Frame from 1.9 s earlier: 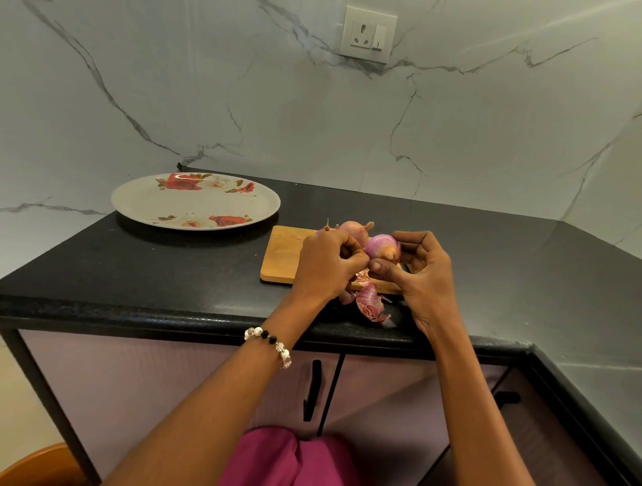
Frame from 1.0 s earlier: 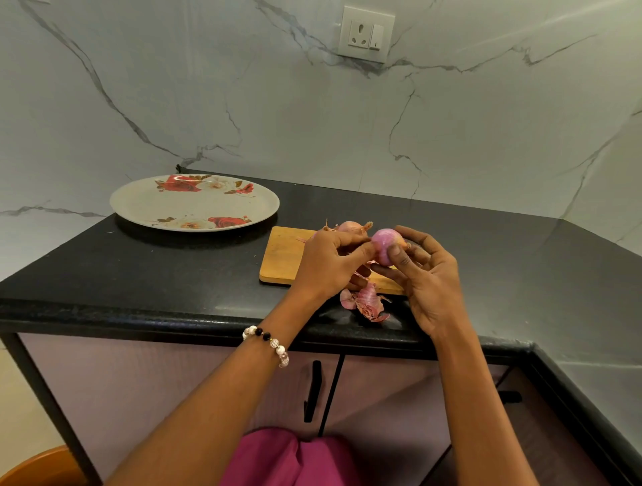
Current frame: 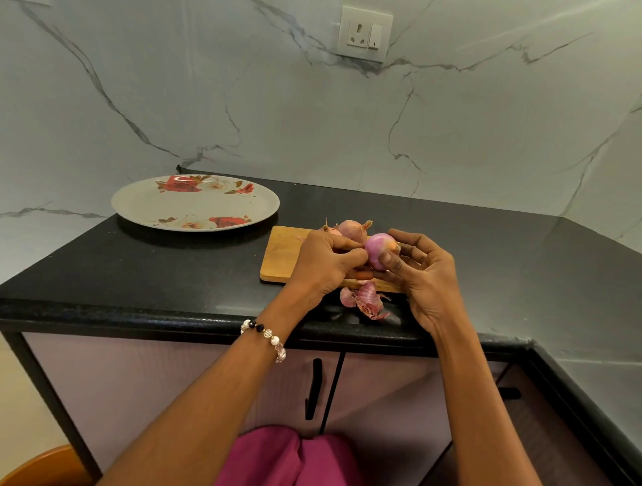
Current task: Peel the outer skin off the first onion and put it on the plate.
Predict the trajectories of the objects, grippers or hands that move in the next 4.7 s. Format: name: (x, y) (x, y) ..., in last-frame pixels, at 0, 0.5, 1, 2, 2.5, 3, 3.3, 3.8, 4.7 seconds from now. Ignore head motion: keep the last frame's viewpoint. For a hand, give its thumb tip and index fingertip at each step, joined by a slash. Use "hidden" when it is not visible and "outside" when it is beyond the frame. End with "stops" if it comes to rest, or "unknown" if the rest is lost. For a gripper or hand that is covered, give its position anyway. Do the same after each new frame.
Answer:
small purple onion: (381, 251) (386, 250) (383, 255) (396, 248) (385, 255) stops
left hand: (366, 255)/(367, 251) (371, 249)/(372, 231) (361, 248)/(369, 240) (359, 243)/(367, 232) (378, 249)/(377, 238) (369, 249)/(371, 226) (374, 251)/(377, 237) (375, 251)/(377, 239) (362, 258)/(374, 252)
right hand: (384, 256)/(388, 234) (395, 245)/(391, 238) (392, 249)/(385, 243) (407, 237)/(396, 234) (393, 241)/(377, 246) (400, 238)/(380, 240) stops

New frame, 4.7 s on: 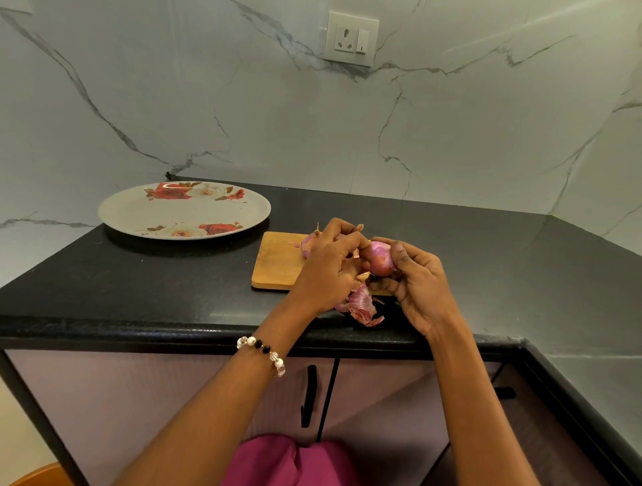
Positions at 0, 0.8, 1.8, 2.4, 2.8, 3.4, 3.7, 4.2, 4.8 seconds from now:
left hand: (354, 262)/(366, 256) (372, 254)/(375, 240) (357, 242)/(371, 228) (366, 262)/(370, 241) (359, 263)/(365, 237) (363, 266)/(367, 246) (359, 266)/(368, 247) (365, 266)/(365, 247) (365, 252)/(365, 245)
right hand: (393, 243)/(371, 244) (388, 242)/(373, 241) (390, 238)/(366, 247) (371, 243)/(363, 244) (375, 246)/(366, 241) (373, 251)/(362, 237) (374, 251)/(364, 237) (376, 250)/(364, 240) (385, 245)/(369, 239)

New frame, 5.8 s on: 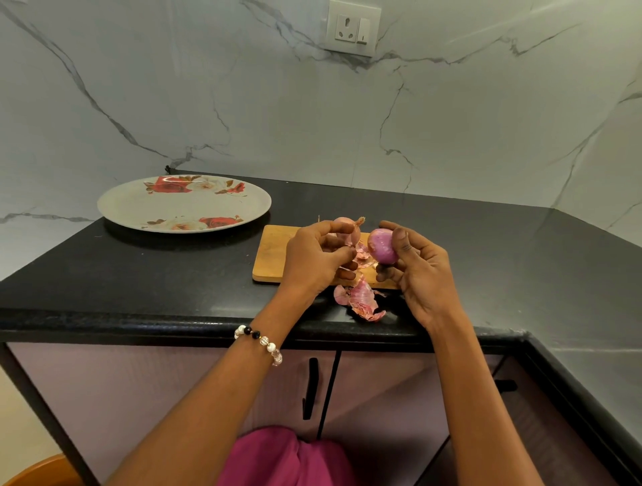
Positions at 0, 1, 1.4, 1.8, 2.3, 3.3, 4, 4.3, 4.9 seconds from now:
left hand: (354, 249)/(354, 233) (357, 248)/(357, 257) (346, 243)/(348, 230) (366, 247)/(364, 242) (353, 250)/(357, 252) (350, 243)/(354, 231) (360, 248)/(362, 248) (361, 251)/(360, 249) (362, 248)/(359, 241)
right hand: (398, 232)/(379, 228) (381, 239)/(373, 226) (411, 229)/(387, 228) (382, 241)/(374, 232) (384, 241)/(374, 232) (397, 235)/(375, 235) (391, 236)/(371, 233) (392, 237)/(371, 235) (380, 246)/(367, 229)

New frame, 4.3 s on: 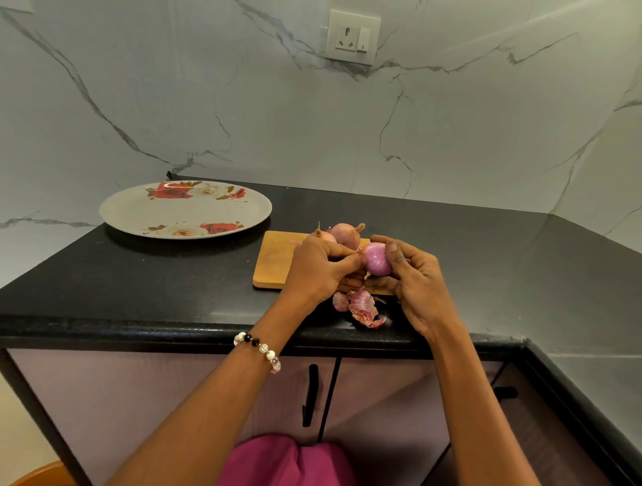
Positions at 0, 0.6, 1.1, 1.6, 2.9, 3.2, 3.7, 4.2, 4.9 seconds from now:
left hand: (361, 258)/(360, 256) (362, 254)/(359, 248) (356, 253)/(357, 253) (357, 257)/(358, 253) (357, 260)/(357, 255) (351, 259)/(355, 253) (352, 260)/(354, 262) (354, 253)/(356, 258) (367, 249)/(362, 242)
right hand: (392, 244)/(371, 242) (379, 252)/(367, 235) (379, 252)/(367, 234) (377, 253)/(365, 236) (379, 254)/(364, 238) (382, 251)/(365, 236) (369, 259)/(364, 233) (380, 251)/(370, 230) (394, 244)/(376, 234)

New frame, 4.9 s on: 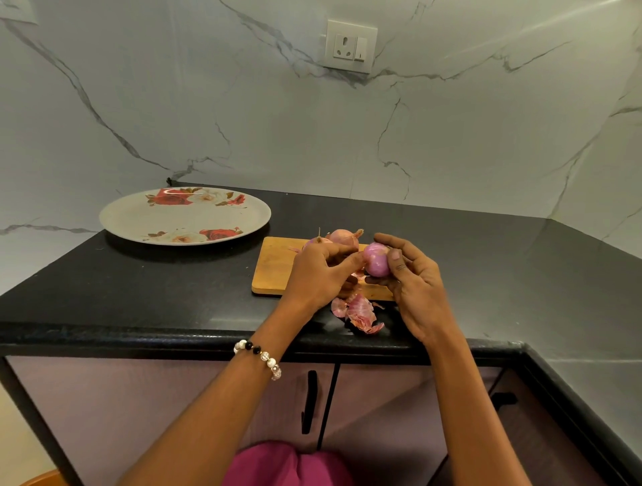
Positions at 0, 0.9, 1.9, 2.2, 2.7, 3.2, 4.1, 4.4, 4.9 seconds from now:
left hand: (365, 255)/(361, 247) (361, 267)/(361, 259) (350, 264)/(350, 265) (350, 262)/(350, 266) (350, 251)/(344, 259) (363, 254)/(365, 226) (367, 254)/(362, 239) (362, 258)/(360, 247) (355, 263)/(357, 251)
right hand: (392, 249)/(374, 240) (379, 256)/(365, 243) (361, 270)/(364, 239) (363, 270)/(364, 239) (384, 254)/(375, 239) (394, 251)/(379, 243) (389, 254)/(378, 244) (386, 254)/(375, 246) (384, 257)/(373, 246)

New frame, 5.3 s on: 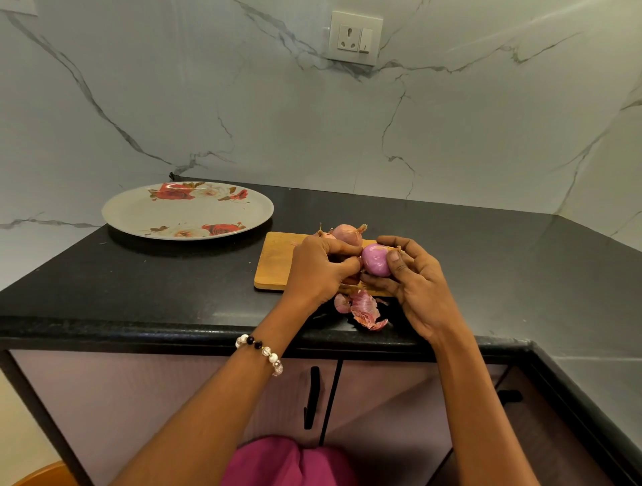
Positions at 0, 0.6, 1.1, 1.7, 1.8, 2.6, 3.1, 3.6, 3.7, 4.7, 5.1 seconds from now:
small purple onion: (377, 261) (376, 257) (377, 256) (375, 257) (377, 256) (396, 254) (379, 259) (382, 256) (381, 257) (383, 256) (379, 260)
left hand: (360, 259)/(360, 246) (357, 258)/(359, 251) (354, 253)/(358, 253) (357, 259)/(357, 262) (357, 257)/(356, 261) (351, 245)/(358, 237) (368, 257)/(367, 244) (371, 253)/(371, 236) (370, 253)/(370, 239) (376, 253)/(374, 239) (363, 252)/(368, 246)
right hand: (388, 252)/(376, 242) (381, 255)/(381, 240) (381, 255)/(380, 239) (380, 255)/(378, 239) (383, 254)/(380, 239) (409, 248)/(397, 237) (394, 248)/(377, 239) (398, 245)/(378, 239) (397, 246)/(376, 240) (401, 244)/(378, 239) (393, 248)/(372, 243)

